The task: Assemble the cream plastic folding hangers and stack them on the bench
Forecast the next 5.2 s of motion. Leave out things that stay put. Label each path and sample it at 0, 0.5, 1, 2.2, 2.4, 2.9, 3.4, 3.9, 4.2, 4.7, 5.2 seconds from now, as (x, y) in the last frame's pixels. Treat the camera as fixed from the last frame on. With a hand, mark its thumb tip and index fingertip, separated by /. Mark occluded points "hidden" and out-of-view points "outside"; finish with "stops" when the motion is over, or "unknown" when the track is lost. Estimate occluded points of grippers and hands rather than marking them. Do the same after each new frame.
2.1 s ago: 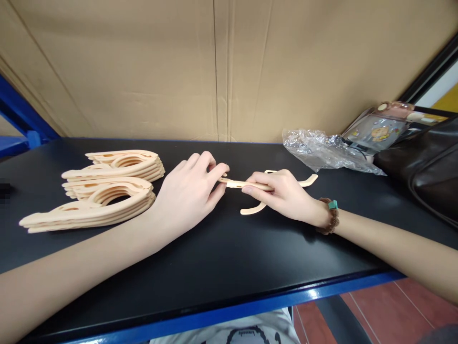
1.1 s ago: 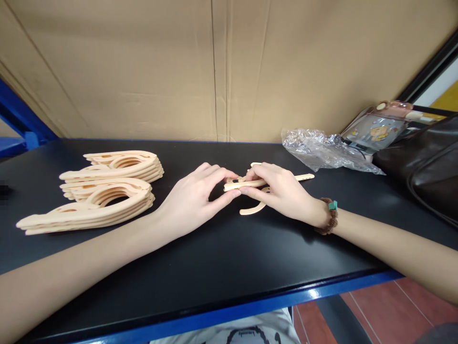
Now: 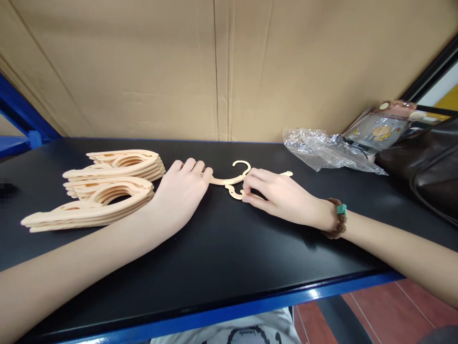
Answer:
cream plastic folding hanger: (238, 179) (237, 179) (227, 186) (229, 190) (227, 196) (229, 201) (213, 196) (195, 189) (192, 187) stops
small curved cream hanger extension arm: (241, 196) (245, 188) (248, 180) (254, 174) (256, 171) (248, 177) (244, 179) (260, 172) (259, 178) (246, 184) (251, 194)
left hand: (192, 182)/(206, 182) (223, 190)/(218, 182) (229, 190)/(209, 184) (226, 192)/(227, 187) (232, 195)/(226, 195) (238, 205)/(229, 198) (228, 204)/(229, 202) (224, 202)/(229, 195) (238, 199)/(235, 192) (227, 199)/(226, 197) (228, 200)/(227, 198)
right hand: (246, 197)/(251, 200) (257, 188)/(247, 192) (253, 184)/(249, 185) (253, 180)/(254, 174) (258, 177)/(253, 168) (252, 175)/(247, 181) (252, 178)/(244, 187) (273, 145)/(268, 166) (263, 152)/(261, 171) (250, 178)/(249, 184) (247, 190)/(249, 201)

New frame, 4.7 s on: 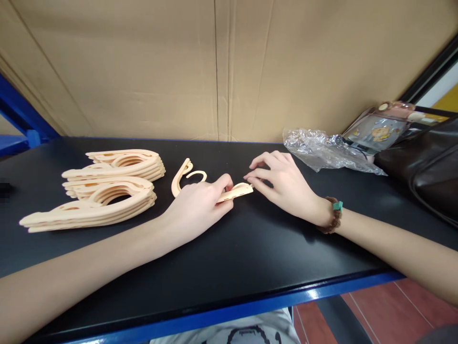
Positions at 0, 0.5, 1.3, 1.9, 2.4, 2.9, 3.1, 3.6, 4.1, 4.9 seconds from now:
small curved cream hanger extension arm: (247, 184) (252, 194) (255, 196) (250, 194) (253, 192) (256, 190) (256, 190) (256, 187) (256, 189) (252, 186)
left hand: (228, 199)/(227, 197) (229, 200)/(228, 198) (235, 198)/(231, 187) (232, 195)/(227, 201) (243, 199)/(231, 195) (238, 192)/(228, 199) (236, 194)/(229, 198) (240, 194)/(225, 204) (238, 193)/(227, 201) (236, 197)/(224, 205)
right hand: (251, 178)/(249, 184) (248, 190)/(250, 201) (249, 181)/(252, 189) (245, 190)/(243, 195) (243, 192)/(244, 197) (246, 195)/(243, 193) (248, 190)/(245, 189) (243, 196)/(241, 196) (245, 197)/(246, 198) (247, 190)/(249, 193)

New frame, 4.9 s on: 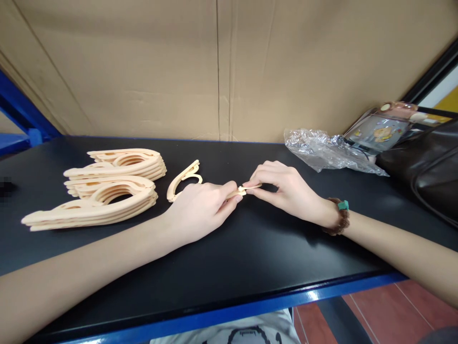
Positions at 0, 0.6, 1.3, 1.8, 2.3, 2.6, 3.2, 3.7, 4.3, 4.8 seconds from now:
left hand: (237, 197)/(225, 205) (239, 194)/(225, 205) (239, 193)/(230, 194) (238, 195)/(227, 199) (239, 196)/(229, 198) (240, 195)/(230, 198) (239, 193)/(229, 197) (240, 194)/(229, 197) (240, 196)/(238, 196) (240, 197)/(238, 199)

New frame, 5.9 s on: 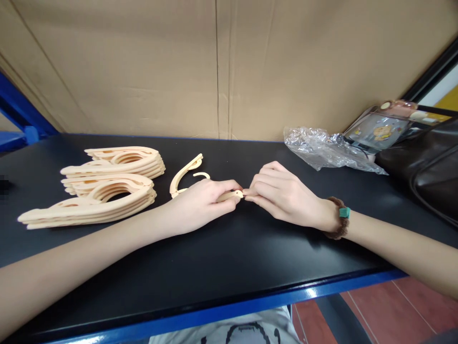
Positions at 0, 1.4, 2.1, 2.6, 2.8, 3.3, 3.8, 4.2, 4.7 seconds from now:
cream plastic folding hanger: (188, 188) (189, 186) (190, 186) (197, 182) (201, 185) (206, 188) (231, 199) stops
small curved cream hanger extension arm: (250, 195) (264, 183) (251, 188) (252, 171) (253, 171) (256, 172) (259, 174) (269, 168) (258, 170)
left hand: (238, 200)/(240, 204) (243, 197)/(235, 206) (240, 195)/(235, 194) (240, 201)/(235, 201) (240, 201)/(241, 200) (241, 204)/(246, 198) (239, 196)/(239, 182) (243, 202)/(238, 183) (245, 210)/(238, 184)
right hand: (249, 198)/(251, 199) (253, 199)/(254, 203) (253, 185)/(256, 192) (255, 185)/(253, 191) (257, 186)/(255, 193) (261, 193)/(257, 196) (263, 186)/(268, 188) (268, 180)/(273, 182) (272, 182)/(260, 181)

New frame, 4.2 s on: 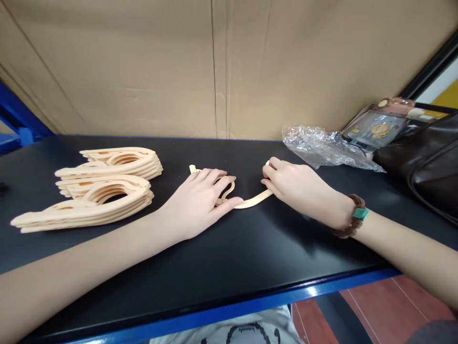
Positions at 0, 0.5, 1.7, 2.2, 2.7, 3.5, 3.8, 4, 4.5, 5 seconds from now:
cream plastic folding hanger: (229, 198) (228, 199) (227, 197) (238, 188) (249, 196) (239, 202) (239, 204) (237, 205) stops
small curved cream hanger extension arm: (268, 167) (256, 170) (246, 191) hidden hidden hidden hidden hidden hidden hidden
left hand: (242, 202)/(236, 182) (243, 210)/(236, 183) (241, 207)/(228, 183) (230, 194)/(223, 180) (238, 201)/(236, 189) (244, 212)/(244, 184) (246, 215)/(244, 190) (247, 214)/(238, 191) (245, 214)/(244, 188) (246, 215)/(241, 192)
right hand: (266, 180)/(271, 182) (270, 181)/(258, 181) (243, 213)/(252, 196) (261, 184)/(260, 187) (263, 181)/(257, 184) (252, 187)/(248, 189) (255, 187)/(254, 193) (251, 191)/(249, 194) (248, 201)/(244, 202) (246, 202)/(245, 205)

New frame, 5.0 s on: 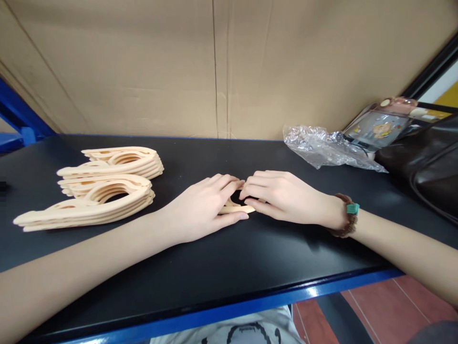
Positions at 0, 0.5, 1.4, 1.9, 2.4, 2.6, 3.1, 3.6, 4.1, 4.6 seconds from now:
right hand: (247, 202)/(246, 205) (248, 203)/(248, 205) (247, 203)/(249, 205) (247, 203)/(248, 205) (248, 203)/(248, 205) (248, 203)/(247, 205) (248, 203)/(247, 205) (248, 203)/(248, 205) (248, 203)/(247, 206) (246, 197)/(245, 192)

